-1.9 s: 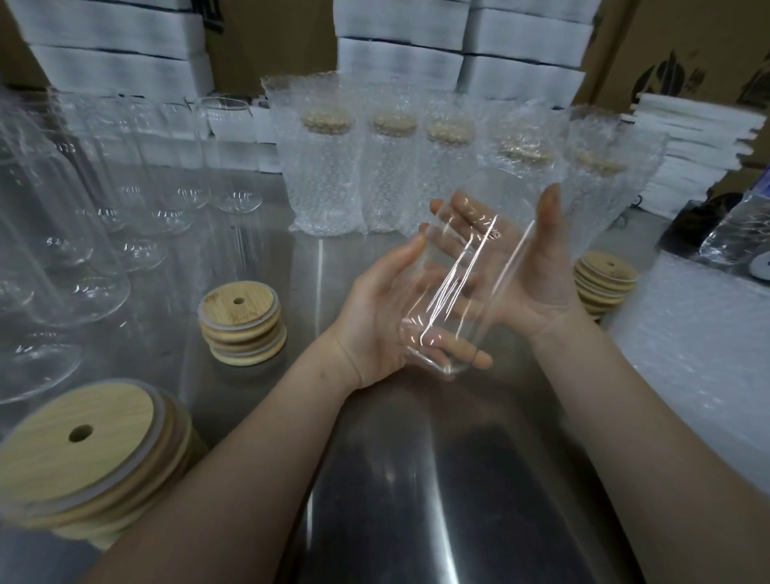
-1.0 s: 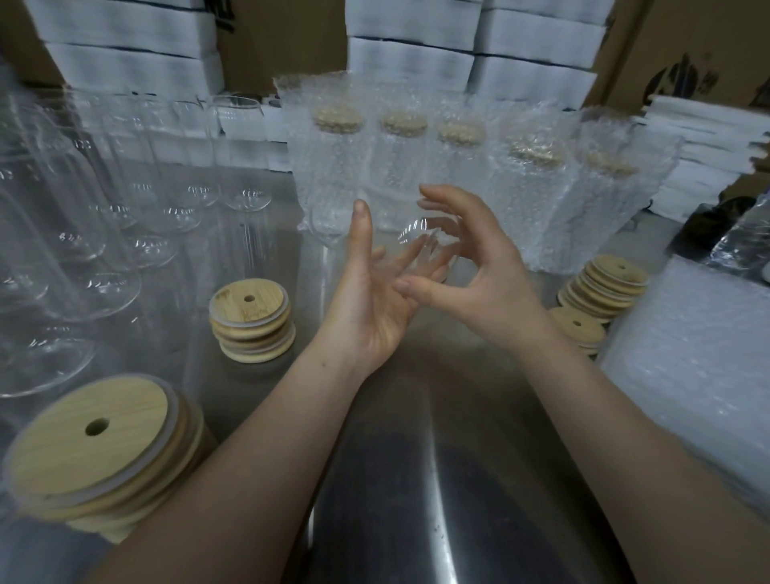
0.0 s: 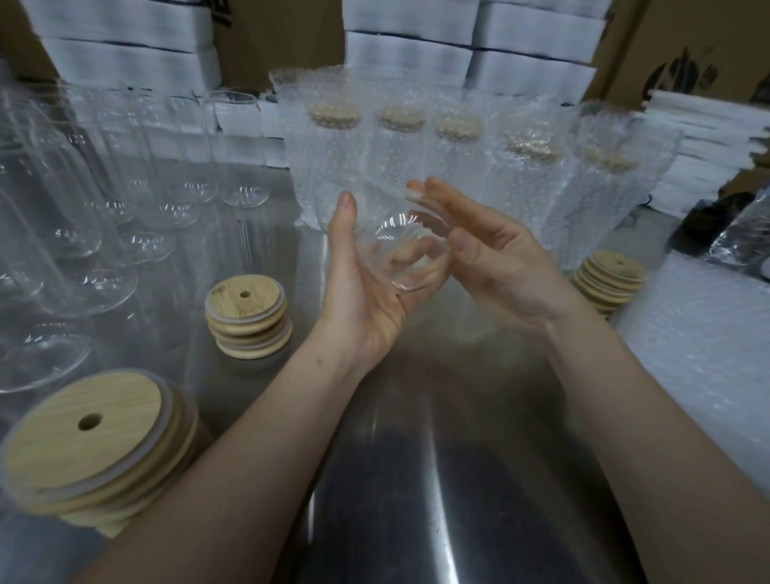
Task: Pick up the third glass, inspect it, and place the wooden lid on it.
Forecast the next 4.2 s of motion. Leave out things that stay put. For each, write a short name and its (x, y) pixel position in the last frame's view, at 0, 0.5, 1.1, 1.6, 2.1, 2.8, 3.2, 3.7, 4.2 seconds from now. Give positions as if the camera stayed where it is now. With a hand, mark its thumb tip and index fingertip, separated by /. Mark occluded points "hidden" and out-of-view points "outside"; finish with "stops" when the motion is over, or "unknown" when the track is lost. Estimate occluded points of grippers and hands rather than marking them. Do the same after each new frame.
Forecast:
clear drinking glass: (387, 235) (394, 237) (412, 239) (401, 229) (388, 240) (439, 251) (426, 256) (437, 256) (438, 267)
left hand: (346, 195)/(423, 207) (340, 202)/(420, 217) (366, 200)/(448, 221) (400, 212)/(421, 215) (409, 210)/(377, 214) (418, 215)/(407, 188) (451, 221)/(393, 195) (416, 204)/(435, 216) (452, 209)/(411, 193)
right hand: (443, 240)/(427, 181) (380, 293)/(421, 196) (424, 210)/(455, 200) (449, 203)/(423, 185) (419, 209)/(408, 198) (488, 199)/(430, 212) (478, 193)/(426, 213) (470, 217)/(437, 239) (485, 205)/(428, 228)

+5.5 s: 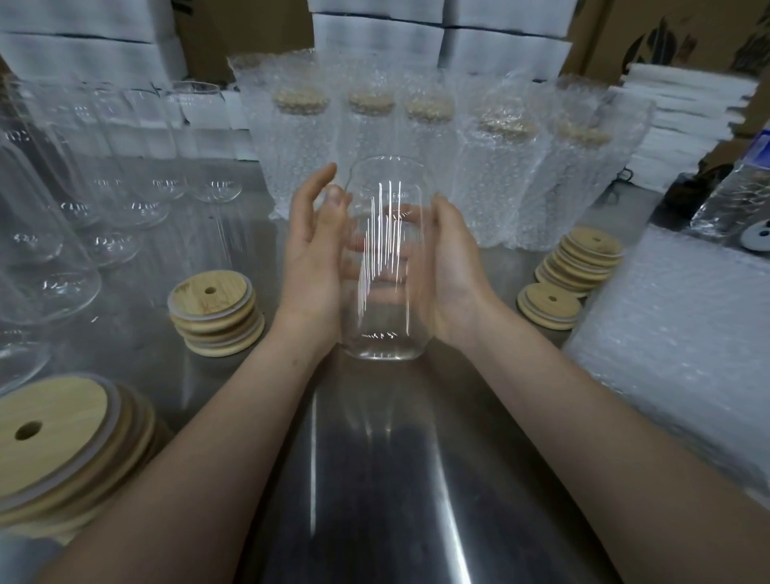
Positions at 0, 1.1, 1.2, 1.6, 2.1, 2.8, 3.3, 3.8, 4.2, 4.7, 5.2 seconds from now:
clear drinking glass: (387, 259) (381, 262) (380, 259) (354, 237) (358, 245) (369, 258) (381, 237) (392, 227) (368, 219) (355, 217) (342, 218)
round wooden lid: (550, 303) (550, 303) (550, 303) (550, 303) (550, 303) (550, 303) (550, 303) (550, 303) (527, 295) (502, 286) (479, 278)
left hand: (339, 189)/(347, 169) (303, 181)/(393, 208) (303, 184)/(391, 213) (298, 218)/(347, 203) (301, 217)/(364, 211) (337, 217)/(383, 223) (308, 184)/(363, 195) (411, 215)/(361, 177) (398, 216)/(325, 170) (385, 217)/(302, 166) (374, 220)/(294, 174)
right hand: (428, 195)/(375, 220) (423, 167)/(389, 183) (431, 169)/(414, 189) (313, 230)/(381, 166) (346, 211)/(356, 205) (379, 202)/(350, 229) (405, 192)/(383, 193) (421, 185)/(394, 186) (466, 252)/(485, 249) (489, 278)/(505, 257) (469, 283)/(471, 279)

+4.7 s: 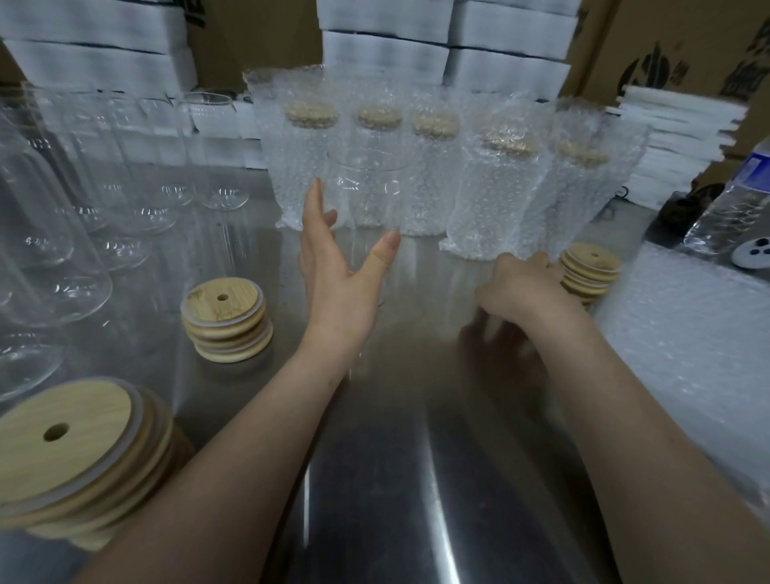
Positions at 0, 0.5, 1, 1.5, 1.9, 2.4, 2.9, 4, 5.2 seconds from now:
clear drinking glass: (365, 229) (353, 230) (350, 231) stops
round wooden lid: (499, 297) (483, 290) (461, 282) (444, 257) (445, 249) (442, 255) (452, 257) (439, 250) (418, 236)
left hand: (394, 230)/(315, 179) (383, 233)/(306, 186) (380, 236)/(305, 191) (376, 249)/(305, 177) (427, 275)/(436, 212) (438, 279)/(432, 215) (437, 274)/(452, 236) (441, 258)/(447, 239) (384, 225)/(405, 207)
right hand: (492, 290)/(506, 269) (472, 294)/(473, 290) (447, 275)/(455, 253) (446, 237)/(433, 241) (452, 221)/(421, 221) (430, 230)/(408, 236) (437, 230)/(405, 238) (438, 224)/(410, 254) (427, 193)/(418, 246)

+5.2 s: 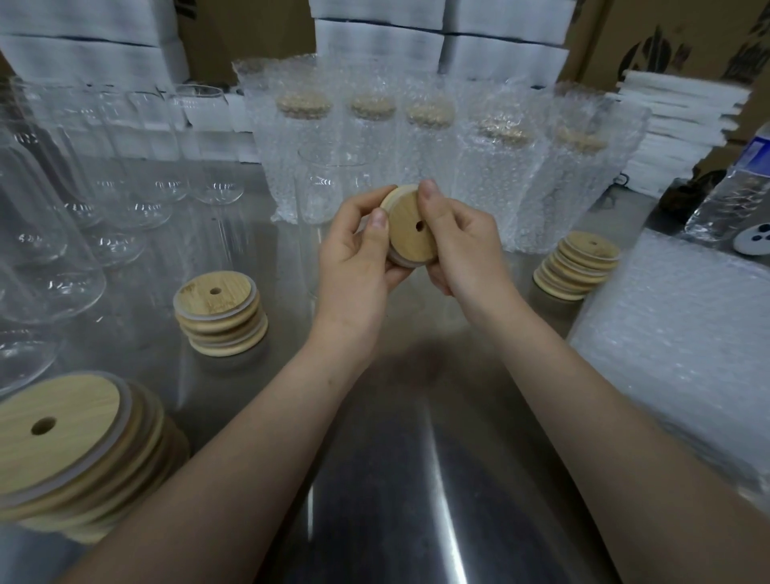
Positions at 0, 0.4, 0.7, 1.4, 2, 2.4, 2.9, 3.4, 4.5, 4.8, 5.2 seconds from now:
clear drinking glass: (333, 220) (333, 220) (333, 220) (333, 220) (333, 220) (332, 227) (374, 226) (385, 224) (381, 228) (380, 226) (358, 214)
round wooden lid: (411, 225) (399, 216) (398, 218) (431, 222) (445, 205) (447, 207) (477, 184) (448, 188) (440, 188) (440, 193) (375, 151)
left hand: (377, 215)/(398, 196) (354, 203)/(380, 184) (353, 204)/(379, 185) (402, 212)/(394, 185) (397, 232)/(282, 179) (376, 245)/(298, 212) (381, 266)/(325, 190) (387, 272)/(345, 186) (381, 274)/(346, 190) (392, 271)/(343, 192) (387, 249)/(307, 200)
right hand: (420, 182)/(412, 237) (410, 205)/(389, 215) (378, 247)/(387, 212) (447, 170)/(413, 224) (470, 190)/(435, 199) (465, 199)/(429, 191) (484, 163)/(479, 132) (436, 189)/(437, 145) (431, 191)/(423, 150) (451, 173)/(447, 135) (564, 198)/(555, 186)

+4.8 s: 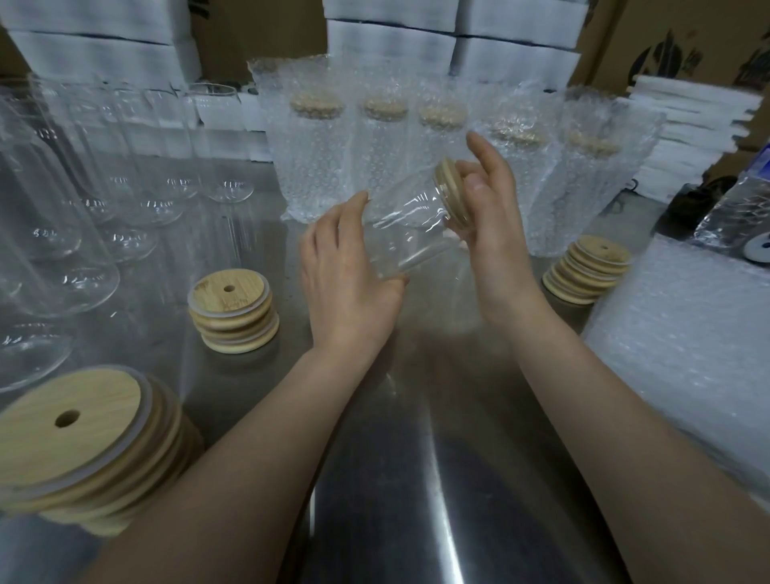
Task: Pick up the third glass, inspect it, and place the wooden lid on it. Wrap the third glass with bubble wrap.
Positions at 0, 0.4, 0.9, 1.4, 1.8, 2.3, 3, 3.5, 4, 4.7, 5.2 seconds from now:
clear drinking glass: (395, 226) (373, 215) (329, 221) stops
round wooden lid: (455, 195) (390, 152) (326, 148) stops
bubble wrap bag: (692, 336) (692, 336) (677, 322) (657, 307) (618, 248) (523, 247) (484, 266) (459, 296) (445, 301) (447, 292) (441, 276)
left hand: (404, 272)/(357, 192) (399, 249)/(320, 199) (372, 236)/(294, 216) (378, 235)/(270, 178) (431, 239)/(417, 171) (498, 315)/(463, 250) (447, 281)/(439, 286) (425, 244)/(399, 241) (421, 236)/(386, 257) (460, 253)/(407, 246) (412, 288)/(399, 221)
right hand: (466, 175)/(463, 137) (577, 202)/(568, 190) (630, 266)/(642, 254) (658, 234)/(664, 200) (628, 201)/(620, 151) (534, 209)/(517, 164) (502, 206)/(496, 162) (427, 229)/(420, 233) (421, 286)/(395, 272) (454, 266)/(426, 255) (466, 246)/(438, 229)

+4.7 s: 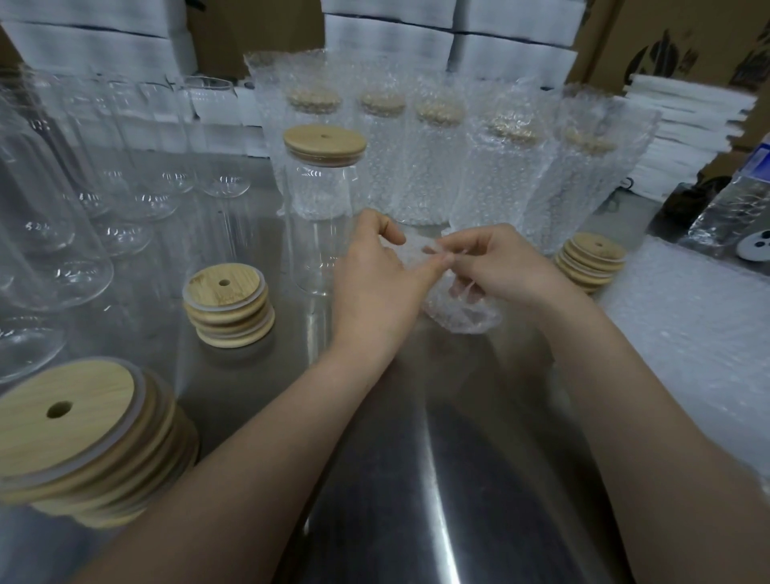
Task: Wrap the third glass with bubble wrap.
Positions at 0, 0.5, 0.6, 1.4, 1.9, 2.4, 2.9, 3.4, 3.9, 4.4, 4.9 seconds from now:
clear drinking glass: (324, 220) (324, 220) (324, 220) (324, 220) (323, 220) (463, 170) (495, 206) (496, 198) (506, 186) (471, 202) (449, 199)
round wooden lid: (325, 143) (325, 143) (325, 143) (325, 143) (322, 142) (554, 89) (568, 106) (564, 114) (577, 119) (518, 126) (480, 133)
bubble wrap bag: (443, 287) (436, 271) (436, 267) (441, 269) (455, 263) (439, 273) (440, 269) (446, 264) (450, 242) (436, 245) (434, 235)
left hand: (456, 248)/(403, 241) (409, 284)/(395, 217) (408, 284)/(403, 213) (409, 254)/(411, 219) (390, 286)/(388, 272) (402, 228)/(407, 275) (387, 220)/(411, 273) (388, 209)/(417, 272) (424, 268)/(404, 200) (469, 282)/(395, 212) (481, 255)/(387, 190)
right hand: (450, 262)/(422, 251) (463, 242)/(435, 225) (475, 232)/(446, 212) (464, 189)/(452, 169) (284, 201)/(328, 120) (511, 111)/(543, 92) (510, 149)/(569, 100) (496, 158)/(574, 106) (509, 150)/(589, 114) (459, 173)/(531, 114) (430, 193)/(486, 125)

